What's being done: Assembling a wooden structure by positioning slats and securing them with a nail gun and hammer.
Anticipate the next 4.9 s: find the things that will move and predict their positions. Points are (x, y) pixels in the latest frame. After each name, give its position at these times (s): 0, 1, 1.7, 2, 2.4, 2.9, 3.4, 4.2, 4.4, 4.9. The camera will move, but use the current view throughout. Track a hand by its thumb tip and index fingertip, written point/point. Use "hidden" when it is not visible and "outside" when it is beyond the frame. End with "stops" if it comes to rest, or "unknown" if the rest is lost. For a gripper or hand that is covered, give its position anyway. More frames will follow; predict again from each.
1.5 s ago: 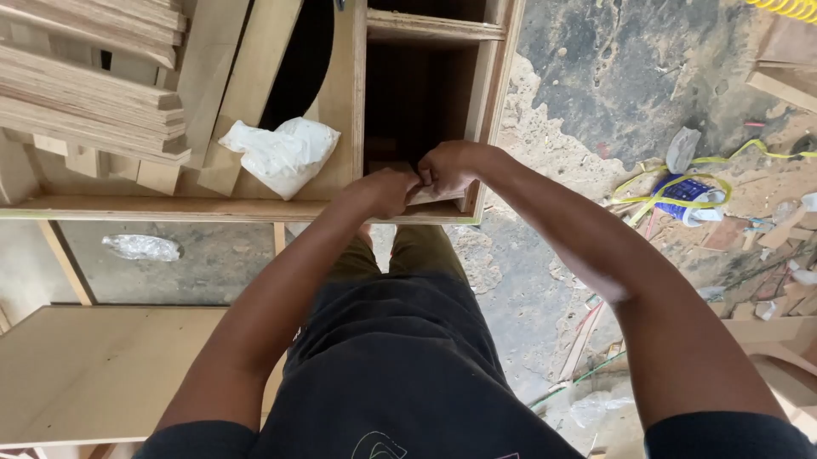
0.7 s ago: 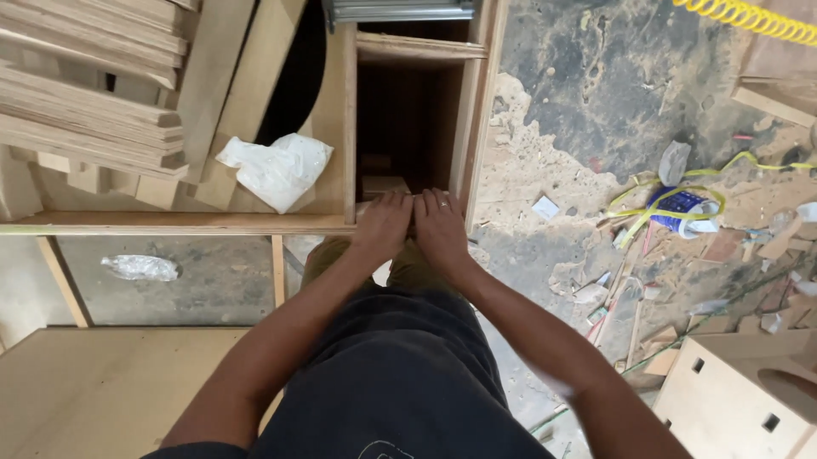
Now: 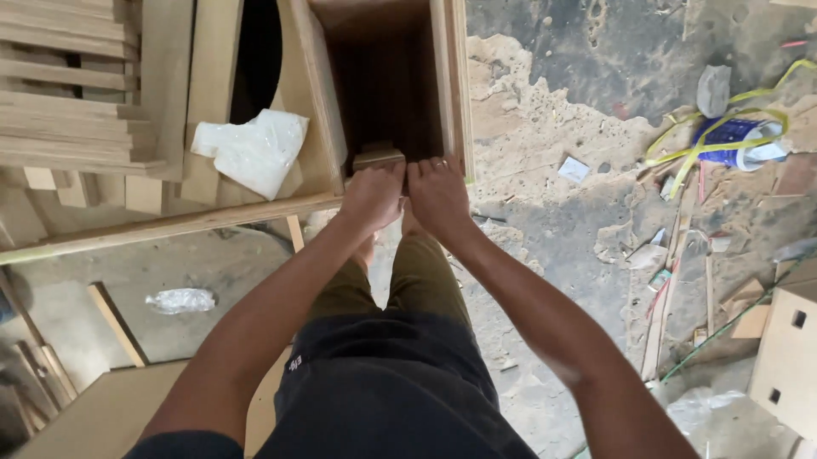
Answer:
short plywood slat: (405, 182) (413, 172) (374, 172) stops
left hand: (403, 200)/(399, 172) (417, 175)/(402, 167) (340, 178)/(327, 177) (341, 181)/(327, 180) (342, 181)/(329, 181) (341, 181)/(331, 179) (338, 177)/(326, 174) (342, 180)/(330, 177) stops
right hand: (412, 201)/(415, 178) (466, 104)/(477, 81) (355, 177)/(374, 171) (360, 180)/(376, 170) (362, 183)/(378, 170) (358, 206)/(380, 168) (363, 207)/(381, 170) (368, 215)/(381, 171) (368, 213)/(379, 167) (374, 211)/(378, 168)

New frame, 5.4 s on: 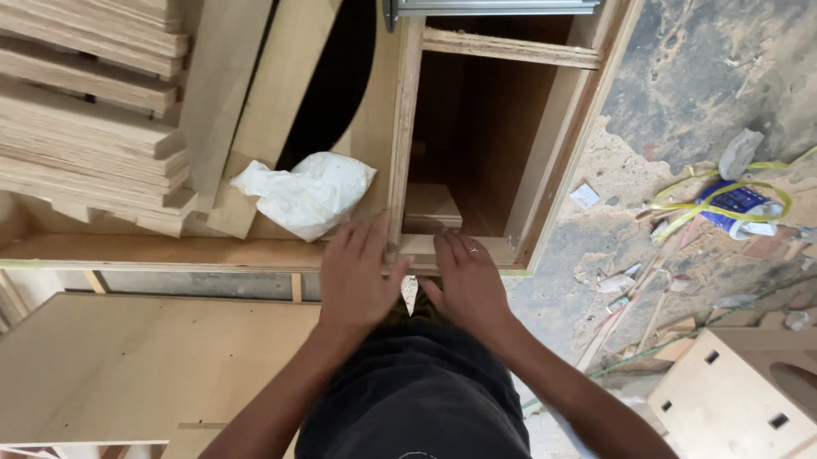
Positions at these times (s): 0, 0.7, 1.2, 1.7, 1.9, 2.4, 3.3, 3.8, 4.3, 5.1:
short plywood slat: (447, 247) (454, 247) (452, 243) (446, 250) (443, 250) (423, 251) (424, 252) (425, 251) (427, 252) (432, 253)
orange pneumatic nail gun: (492, 6) (492, 6) outside outside (560, 159) (482, 215) (480, 220) (481, 209) (483, 208) (474, 206)
left hand: (409, 256)/(390, 212) (441, 261)/(455, 227) (446, 256)/(453, 256) (446, 261)/(444, 254) (447, 265)/(440, 249) (465, 289)/(468, 246) (470, 295)/(474, 248) (475, 288)/(470, 253) (481, 299)/(475, 265) (490, 312)/(486, 274)
right hand: (424, 283)/(436, 237) (481, 260)/(470, 236) unknown

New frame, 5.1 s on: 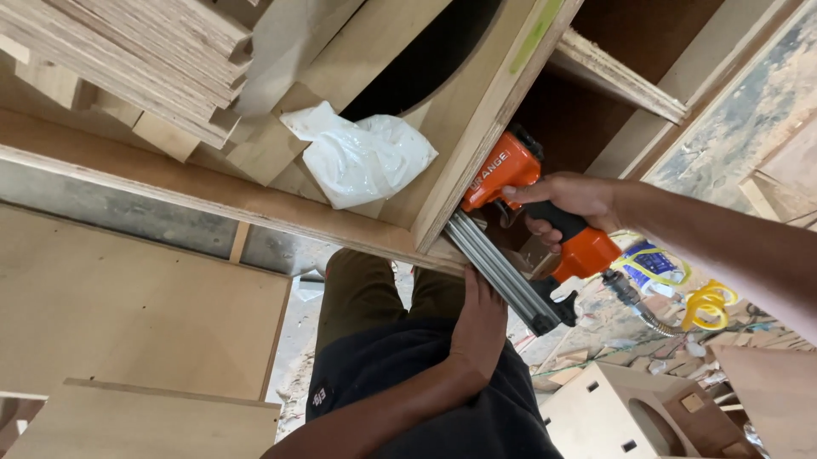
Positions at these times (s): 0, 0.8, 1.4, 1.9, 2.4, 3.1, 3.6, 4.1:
short plywood slat: (449, 252) (476, 256) (464, 254) stops
orange pneumatic nail gun: (530, 219) (623, 212) (648, 254) (648, 269) (665, 290) (662, 289) (661, 273) (661, 276)
left hand: (497, 324)/(501, 286) (503, 286)/(503, 274) (528, 280)/(504, 254) (536, 278)/(510, 261) (551, 291)/(523, 279) stops
right hand: (499, 194)/(526, 219) (605, 215)/(629, 228) (644, 277)/(664, 292) (648, 276)/(668, 317) (676, 301)/(679, 345) (665, 298)/(683, 339) (665, 287)/(688, 327) (668, 288)/(686, 327)

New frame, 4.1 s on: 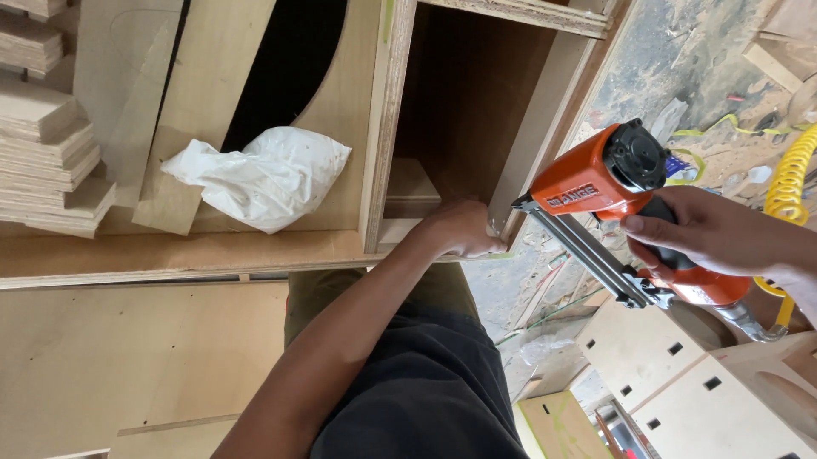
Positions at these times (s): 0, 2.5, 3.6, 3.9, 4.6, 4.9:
short plywood slat: (419, 233) (410, 230) (413, 232) (415, 233) (435, 218) (435, 218)
orange pneumatic nail gun: (615, 214) (625, 178) (565, 214) (565, 207) (472, 277) (458, 283)
left hand: (507, 253)/(476, 251) (486, 254)/(472, 241) (483, 255)/(467, 245) (486, 256)/(469, 239) (451, 283)/(441, 240) (426, 262)/(416, 249)
right hand: (622, 227)/(652, 263) (620, 184)/(666, 249) (550, 190)/(582, 225) (548, 208)/(593, 240) (462, 354)/(487, 271) (450, 325)/(466, 269)

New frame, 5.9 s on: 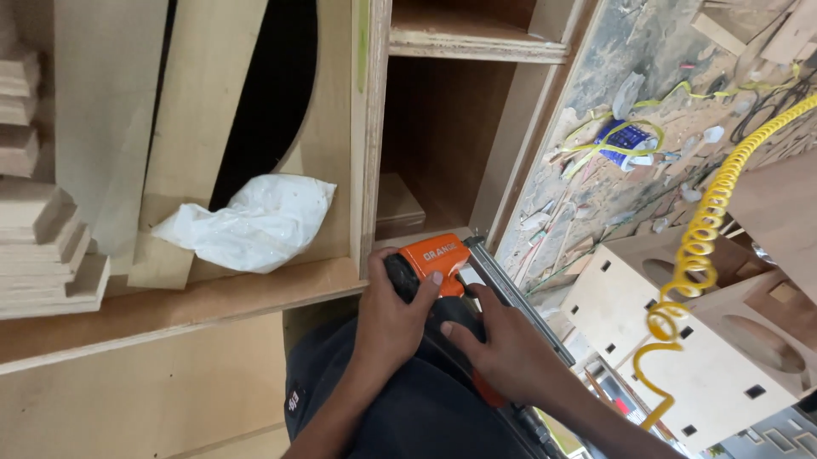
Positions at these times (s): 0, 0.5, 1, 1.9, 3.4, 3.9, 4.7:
orange pneumatic nail gun: (453, 296) (467, 256) (514, 211) (503, 221) (490, 232) (457, 223) (498, 219)
left hand: (435, 273)/(405, 257) (465, 300)/(400, 217) (383, 184)/(362, 142) (360, 160)/(365, 126) stops
right hand: (445, 323)/(464, 289) (488, 317)/(479, 243) (498, 198)/(514, 227) (482, 216)/(499, 238) (472, 209)/(500, 248) (436, 201)/(466, 237) (493, 207)/(533, 252)

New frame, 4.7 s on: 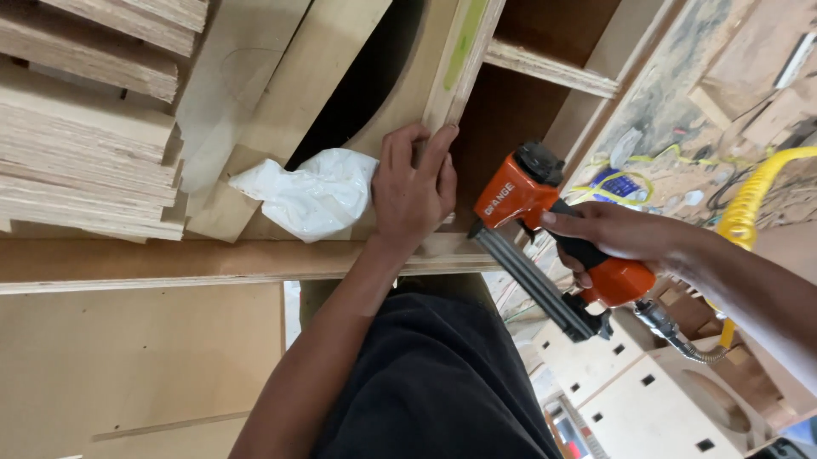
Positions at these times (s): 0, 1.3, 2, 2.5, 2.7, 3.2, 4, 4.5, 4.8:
orange pneumatic nail gun: (546, 232) (612, 106) (544, 152) (524, 178) (523, 188) (552, 172) (544, 184) (543, 187) (550, 178)
left hand: (442, 155)/(456, 128) (457, 246)/(422, 235) (536, 214)/(501, 227) (535, 220)/(500, 225) (536, 220)/(501, 225) (534, 225)/(500, 227) (533, 232)/(495, 234) stops
right hand: (543, 220)/(575, 265) (621, 117)/(656, 115) (550, 166)/(593, 139) (535, 190)/(573, 168) (536, 202)/(573, 182) (541, 180)/(570, 177) (517, 193)/(548, 177) (521, 198)/(546, 181) (527, 187)/(553, 170)

